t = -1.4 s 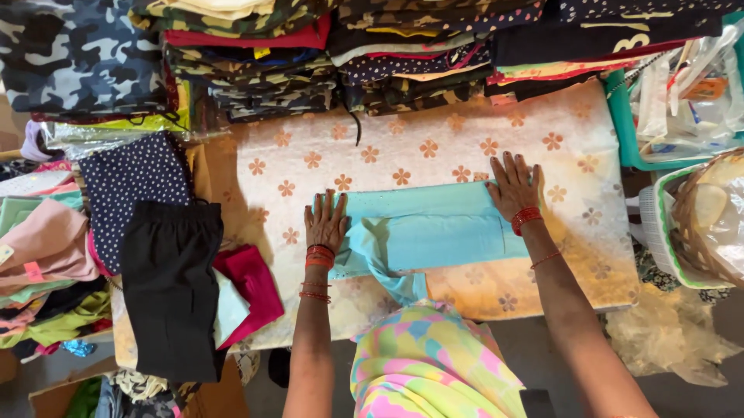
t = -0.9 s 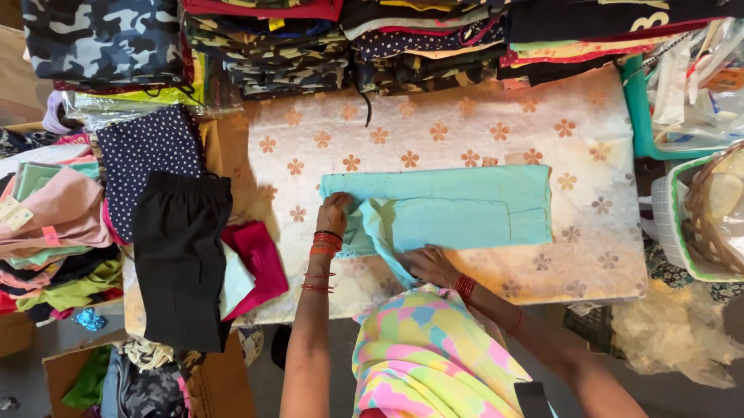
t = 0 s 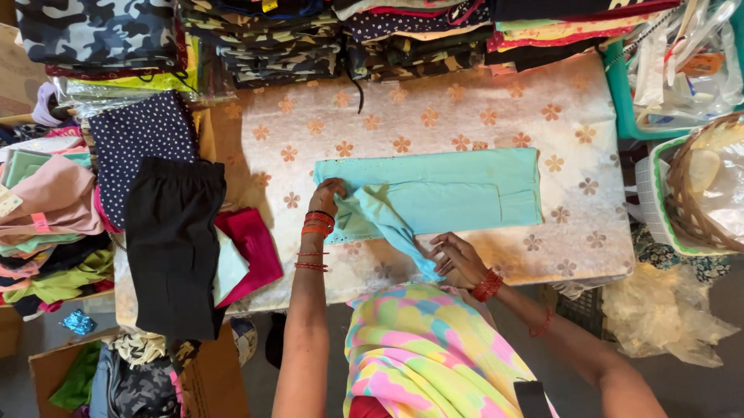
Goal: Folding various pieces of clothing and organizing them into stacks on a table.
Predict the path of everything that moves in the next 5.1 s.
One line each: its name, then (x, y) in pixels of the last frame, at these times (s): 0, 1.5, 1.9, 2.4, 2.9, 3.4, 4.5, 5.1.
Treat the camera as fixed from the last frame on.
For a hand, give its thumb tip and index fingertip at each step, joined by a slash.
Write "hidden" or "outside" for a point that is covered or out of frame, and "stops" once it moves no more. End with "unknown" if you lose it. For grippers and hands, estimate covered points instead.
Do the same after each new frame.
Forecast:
left hand: (328, 200)/(342, 191) (328, 198)/(341, 192) (327, 201)/(341, 194) (334, 199)/(342, 192) (341, 187)/(338, 186) (341, 184)/(337, 183) (389, 190)/(360, 163) (399, 222)/(385, 197)
right hand: (444, 253)/(433, 248) (431, 258)/(433, 249) (398, 300)/(388, 297) (409, 288)/(398, 284) (494, 172)/(497, 173) (493, 164)/(496, 160) (495, 172)/(521, 150) (491, 176)/(535, 174)

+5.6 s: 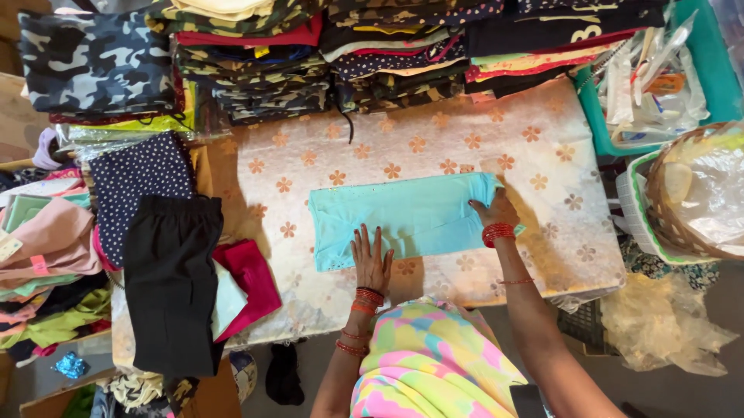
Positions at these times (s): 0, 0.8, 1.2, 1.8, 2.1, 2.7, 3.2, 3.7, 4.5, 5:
turquoise long-sleeved top: (412, 219) (445, 222) (404, 226) (398, 226) stops
left hand: (390, 248)/(377, 226) (462, 241)/(463, 228) (403, 247)/(425, 248) (326, 291)/(352, 278) (325, 289)/(347, 279) (355, 260)/(360, 249) (359, 272)/(364, 265) (358, 201)/(352, 193) (398, 218)/(385, 193) (369, 209)/(359, 185)
right hand: (470, 201)/(500, 190) (516, 205)/(523, 201) (414, 208)/(430, 184) (381, 218)/(397, 200) (358, 247)/(362, 227) (432, 260)/(434, 251) (441, 257)/(442, 253) (441, 262)/(443, 257) (410, 221)/(415, 191) (415, 210)/(425, 182)

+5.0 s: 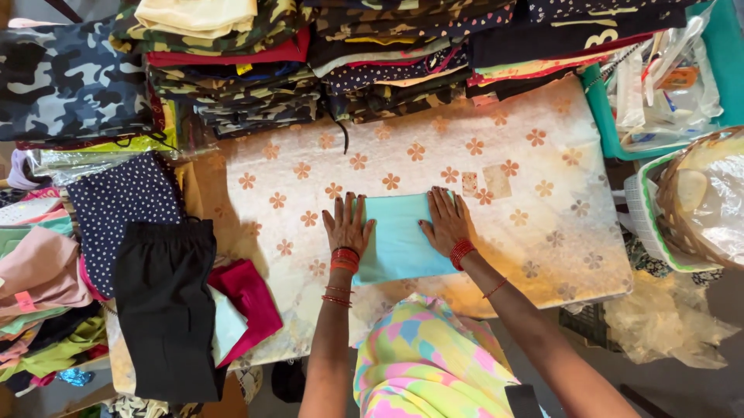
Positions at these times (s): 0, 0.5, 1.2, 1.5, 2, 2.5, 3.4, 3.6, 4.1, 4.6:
turquoise long-sleeved top: (401, 237) (405, 240) (405, 193) (410, 228) (413, 235) (413, 235) (413, 235) (413, 235) (404, 238) (397, 238)
left hand: (373, 220)/(360, 195) (354, 212)/(349, 202) (351, 230)/(357, 221) (364, 271)/(371, 263) (400, 258)/(395, 233) (405, 242)/(393, 219) (400, 217)/(387, 193) (360, 226)/(349, 215) (379, 264)/(369, 253) (417, 251)/(435, 249)
right hand: (421, 220)/(431, 191) (435, 215)/(439, 200) (457, 197)/(456, 198) (469, 250)/(455, 240) (436, 248)/(441, 218) (431, 229)/(440, 201) (422, 215)/(432, 183) (440, 207)/(453, 180) (446, 224)/(458, 218) (433, 219)/(443, 212)

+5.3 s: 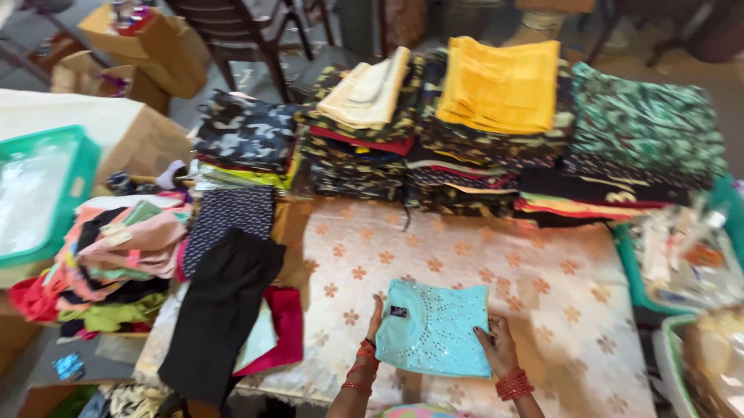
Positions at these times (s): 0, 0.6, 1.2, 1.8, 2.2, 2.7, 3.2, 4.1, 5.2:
turquoise long-sleeved top: (434, 329) (340, 280) (232, 223) (232, 210) stops
black pants: (220, 313) (220, 313) (220, 313) (220, 313) (210, 330) (252, 346) (430, 287) (365, 310) (483, 274)
left hand: (379, 299)/(407, 300) (316, 290)/(323, 268) (235, 260)/(224, 247) (247, 296)/(238, 286) (267, 333)/(237, 316) (323, 328)/(312, 291) (413, 268)/(453, 267) (353, 291)/(358, 281) (577, 231)/(547, 223)
right hand: (476, 329)/(484, 319) (379, 276)/(385, 266) (254, 190)/(253, 181) (291, 274)/(293, 262) (280, 326)/(283, 319) (352, 328)/(344, 318) (448, 319)/(465, 293) (389, 315)/(386, 317) (471, 316)/(491, 290)

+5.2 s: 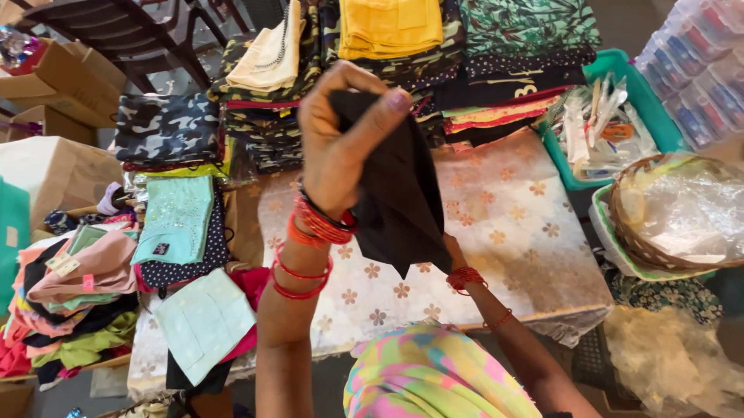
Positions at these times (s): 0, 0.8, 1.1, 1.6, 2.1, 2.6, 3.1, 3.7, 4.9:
black pants: (398, 192) (397, 146) (414, 138) (360, 152) (386, 187) (393, 224) (398, 238) (406, 235) (406, 235)
left hand: (407, 103)/(388, 107) (358, 20)/(342, 9) (378, 23)/(354, 21) (287, 76)/(271, 67) (277, 237)/(276, 227) (292, 284)/(296, 274) (302, 285)/(309, 277) (337, 257)/(325, 243) (440, 327)/(452, 318)
right hand: (424, 244)/(435, 215) (469, 266)/(468, 250) (433, 307)/(433, 276) (473, 235)/(478, 236) (518, 203)/(516, 204) (518, 243)/(515, 243) (538, 266)/(525, 258) (459, 252)/(462, 231) (394, 231)/(374, 228)

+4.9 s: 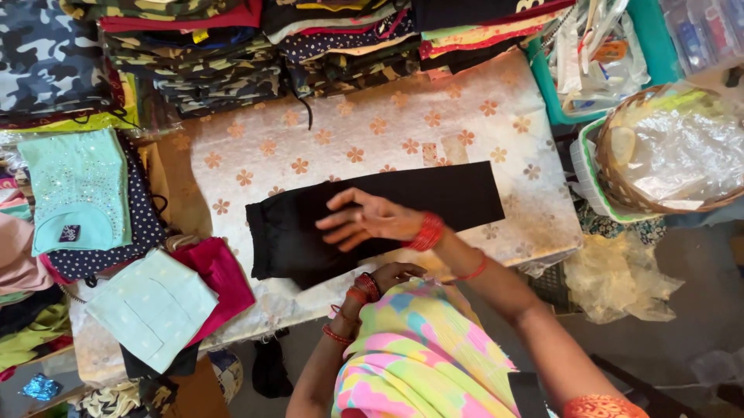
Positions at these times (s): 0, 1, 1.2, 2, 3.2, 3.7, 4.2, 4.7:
black pants: (378, 209) (334, 226) (335, 229) (335, 230) (343, 229) (331, 220) (334, 220) (340, 220)
left hand: (414, 285)/(425, 274) (320, 211)/(315, 195) (319, 200)/(307, 183) (307, 198)/(301, 195) (333, 216)/(303, 201) (343, 248)/(324, 224) (317, 235)/(324, 223) (322, 231)/(323, 225)
right hand: (361, 216)/(334, 210) (462, 165)/(488, 144) (464, 169)/(489, 157) (413, 179)/(416, 163) (285, 188)/(269, 160) (372, 236)/(362, 212) (348, 274)/(329, 257) (340, 290)/(329, 278)

